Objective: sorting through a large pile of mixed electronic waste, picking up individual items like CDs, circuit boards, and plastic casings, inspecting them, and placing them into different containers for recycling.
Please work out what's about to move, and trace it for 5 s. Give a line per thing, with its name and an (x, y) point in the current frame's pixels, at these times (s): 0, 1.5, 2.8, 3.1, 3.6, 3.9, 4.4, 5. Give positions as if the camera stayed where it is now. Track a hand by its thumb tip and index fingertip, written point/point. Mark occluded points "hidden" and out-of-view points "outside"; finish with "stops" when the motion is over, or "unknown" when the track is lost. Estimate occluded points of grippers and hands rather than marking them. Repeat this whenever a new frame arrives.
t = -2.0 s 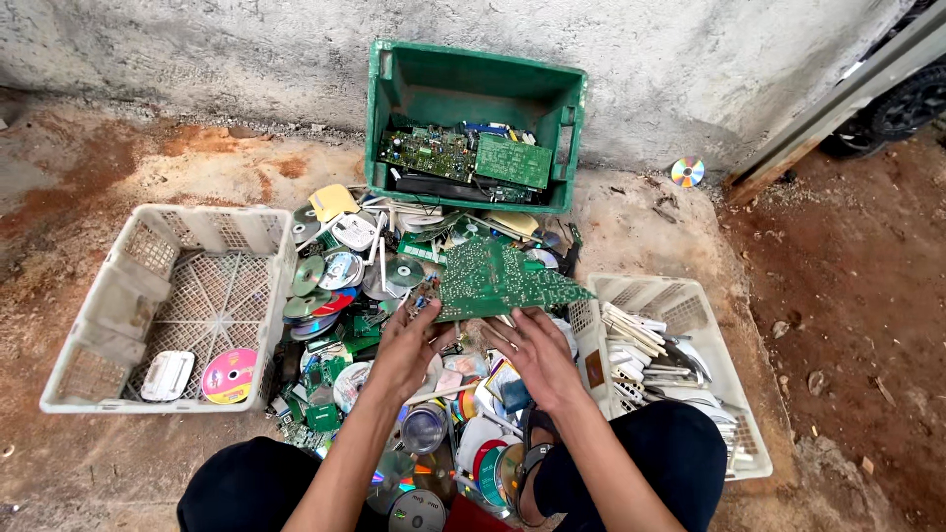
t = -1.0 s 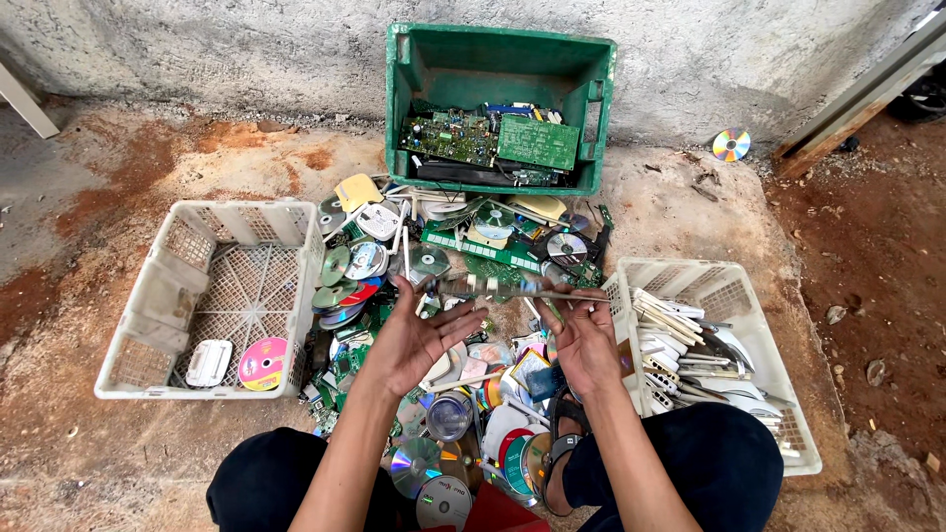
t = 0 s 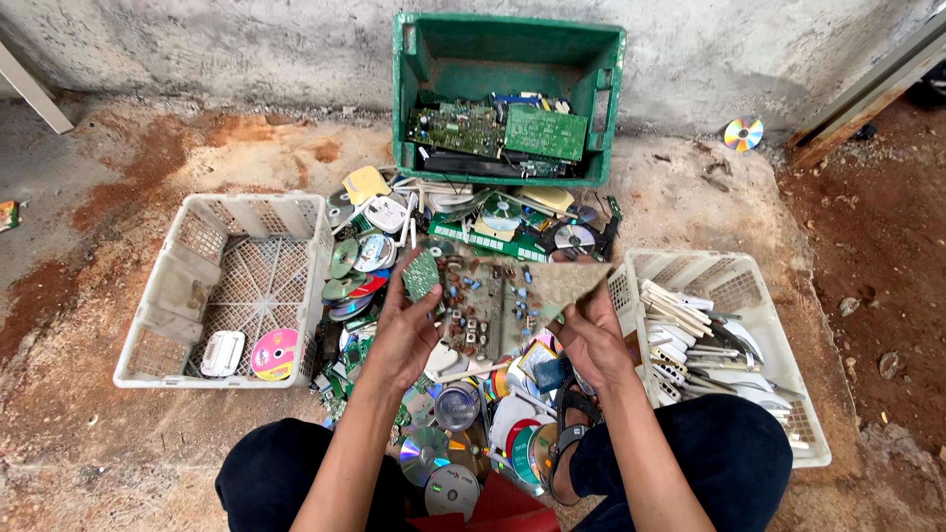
broken triangular green circuit board: (503, 301) (497, 112) (484, 100) stops
long green circuit board with white blocks: (486, 242) (486, 242) (491, 252) (488, 263) (473, 230) (491, 220) (489, 242) (505, 260)
right hand: (563, 307)/(584, 262) (533, 131)/(545, 139) (502, 254)/(506, 261) (503, 270)/(501, 271) (483, 249)/(492, 255) (567, 244)/(567, 246) (557, 262)/(551, 269) (556, 269)/(554, 272)

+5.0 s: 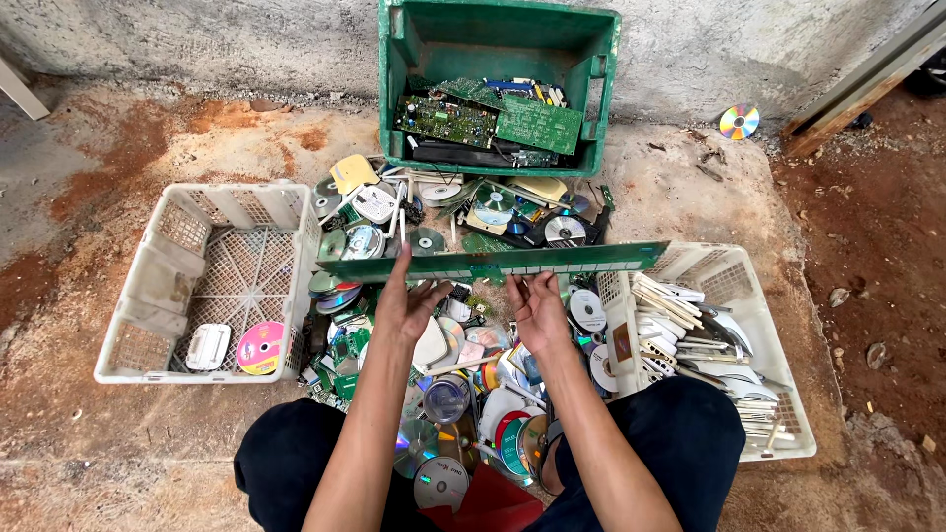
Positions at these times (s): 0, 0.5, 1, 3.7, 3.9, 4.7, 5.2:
long green circuit board with white blocks: (491, 263) (474, 234) (476, 236) (492, 91) stops
cream plastic router with antennas: (486, 222) hidden hidden (482, 218) (479, 210) (509, 191) (508, 239)
right hand: (542, 272)/(540, 276) (502, 292)/(509, 263) (529, 273)/(526, 264) (492, 217)/(492, 229) (488, 209)/(492, 220) (523, 225)/(530, 235) (518, 296)/(525, 276)

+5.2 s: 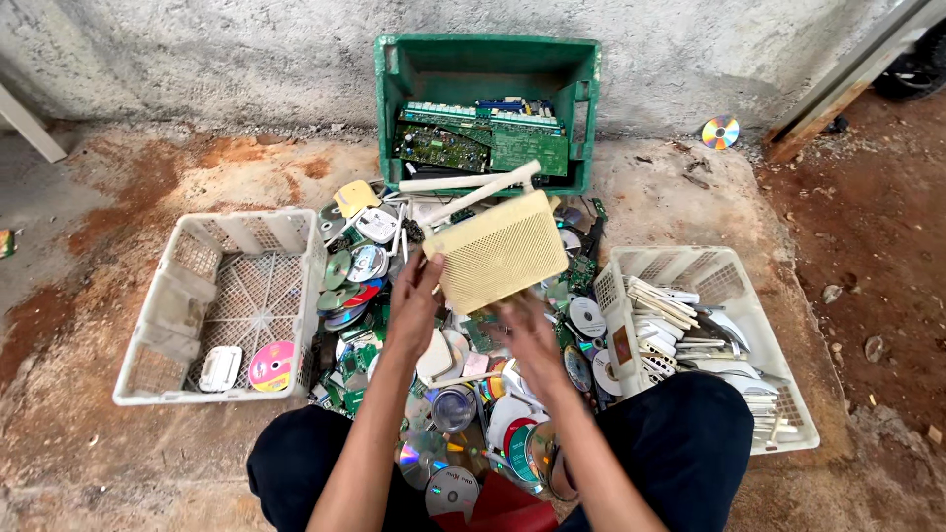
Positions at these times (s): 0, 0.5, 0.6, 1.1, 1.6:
cream plastic router with antennas: (495, 253) (489, 285) stops
left hand: (439, 259)/(432, 240) (439, 275)/(429, 250) (456, 275)/(433, 242) (456, 273)/(445, 258) (441, 271)/(452, 268)
right hand: (506, 305)/(515, 287) (539, 274)/(548, 250) (546, 282)/(548, 262) (536, 293)/(530, 270) (547, 287)/(536, 271)

